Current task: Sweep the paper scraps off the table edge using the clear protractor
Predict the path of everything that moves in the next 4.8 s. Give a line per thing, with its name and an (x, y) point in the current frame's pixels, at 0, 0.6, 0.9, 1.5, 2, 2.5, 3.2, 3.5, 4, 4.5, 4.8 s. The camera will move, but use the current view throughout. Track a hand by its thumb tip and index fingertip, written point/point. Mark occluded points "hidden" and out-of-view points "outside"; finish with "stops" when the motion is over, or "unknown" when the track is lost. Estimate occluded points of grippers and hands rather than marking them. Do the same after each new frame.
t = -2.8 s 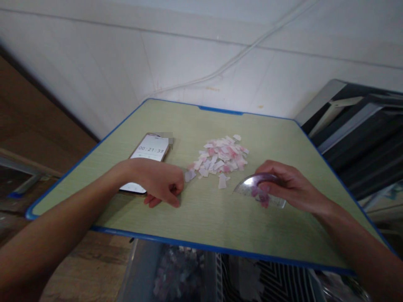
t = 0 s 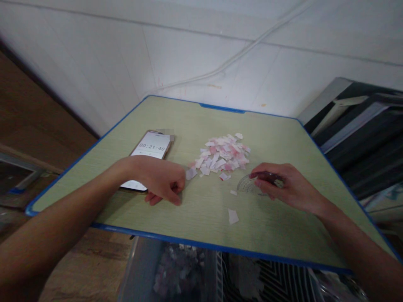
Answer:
clear plastic protractor: (256, 185) (252, 181) (260, 188) (241, 191) (250, 176) (248, 178) (251, 174) (247, 182) (249, 178) (261, 189) (246, 175)
right hand: (254, 181)/(251, 182) (250, 177)/(245, 177) (258, 184)/(257, 188) (238, 188)/(237, 189) (250, 173)/(249, 173) (247, 175)/(246, 175) (250, 171)/(250, 171) (246, 179)/(246, 179) (248, 175)/(246, 177) (259, 185)/(259, 191) (249, 173)/(245, 172)

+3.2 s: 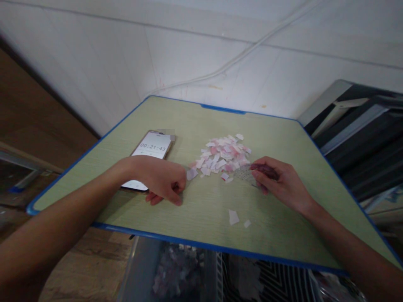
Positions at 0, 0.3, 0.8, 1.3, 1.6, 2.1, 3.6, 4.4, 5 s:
clear plastic protractor: (252, 175) (248, 183) (249, 179) (261, 190) (247, 176) (265, 209) (253, 190) (210, 217) (206, 232)
right hand: (251, 172)/(250, 172) (247, 180)/(246, 180) (249, 176)/(247, 178) (259, 186)/(260, 192) (249, 173)/(246, 172) (259, 205)/(264, 208) (249, 182)/(257, 186) (211, 215)/(208, 212) (204, 237)/(193, 228)

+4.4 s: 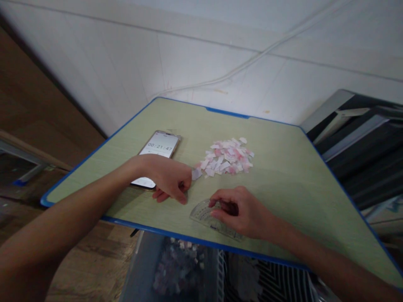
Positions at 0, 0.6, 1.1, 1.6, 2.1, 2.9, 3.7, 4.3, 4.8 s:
clear plastic protractor: (213, 216) (209, 231) (258, 166) (265, 163) (259, 172) (256, 177) (266, 180) (254, 177) (264, 180)
small cluster of white paper strips: hidden hidden hidden hidden hidden (235, 181) (248, 185) stops
right hand: (214, 214)/(211, 212) (207, 235)/(197, 227) (264, 161)/(250, 159) (260, 166)/(263, 155) (258, 174)/(255, 165) (255, 177)/(252, 168) (266, 180)/(262, 175) (254, 177)/(252, 169) (263, 178)/(258, 173)

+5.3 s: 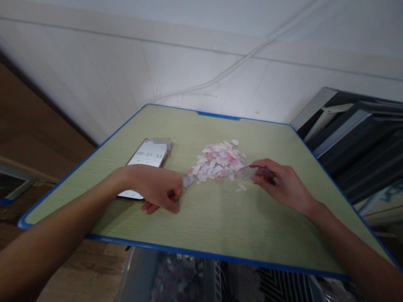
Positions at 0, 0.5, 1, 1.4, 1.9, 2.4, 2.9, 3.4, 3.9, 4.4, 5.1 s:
clear plastic protractor: (253, 175) (257, 182) (248, 178) (245, 190) (224, 193) (220, 187) (221, 194) (235, 187) (229, 196) (204, 228) (193, 262)
right hand: (253, 176)/(251, 169) (257, 181)/(253, 176) (248, 180)/(246, 173) (245, 190)/(250, 194) (226, 196)/(234, 200) (223, 190)/(224, 190) (225, 196)/(228, 200) (239, 187)/(241, 191) (228, 200)/(232, 204) (207, 232)/(205, 230) (199, 271)/(197, 261)

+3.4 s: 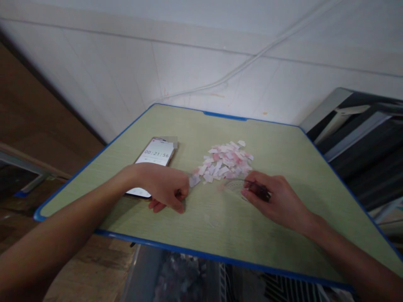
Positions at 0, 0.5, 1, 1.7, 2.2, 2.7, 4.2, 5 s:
clear plastic protractor: (242, 189) (235, 198) (209, 229) (198, 263) (259, 184) (270, 232) (264, 194) (257, 182)
small cluster of white paper strips: (247, 193) (247, 193) (247, 193) (247, 193) (247, 193) (271, 252) hidden hidden
right hand: (245, 189)/(247, 193) (234, 201)/(238, 206) (212, 233)/(210, 231) (205, 272)/(202, 262) (258, 181)/(260, 184) (271, 234)/(282, 232) (259, 196)/(261, 196) (257, 181)/(255, 186)

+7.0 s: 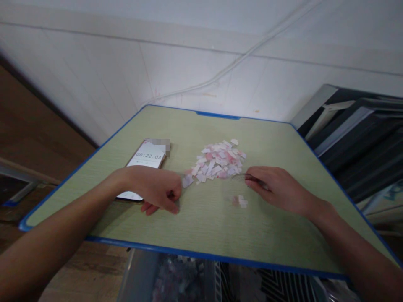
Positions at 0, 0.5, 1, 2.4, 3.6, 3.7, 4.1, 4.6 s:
clear plastic protractor: (248, 182) (244, 184) (242, 182) (241, 186) (242, 185) (246, 179) (240, 187) (242, 182)
right hand: (248, 179)/(253, 188) (242, 182)/(243, 188) (241, 181)/(240, 186) (240, 184)/(239, 191) (242, 182)/(242, 189) (246, 177)/(247, 184) (240, 184)/(242, 192) (242, 178)/(241, 184)

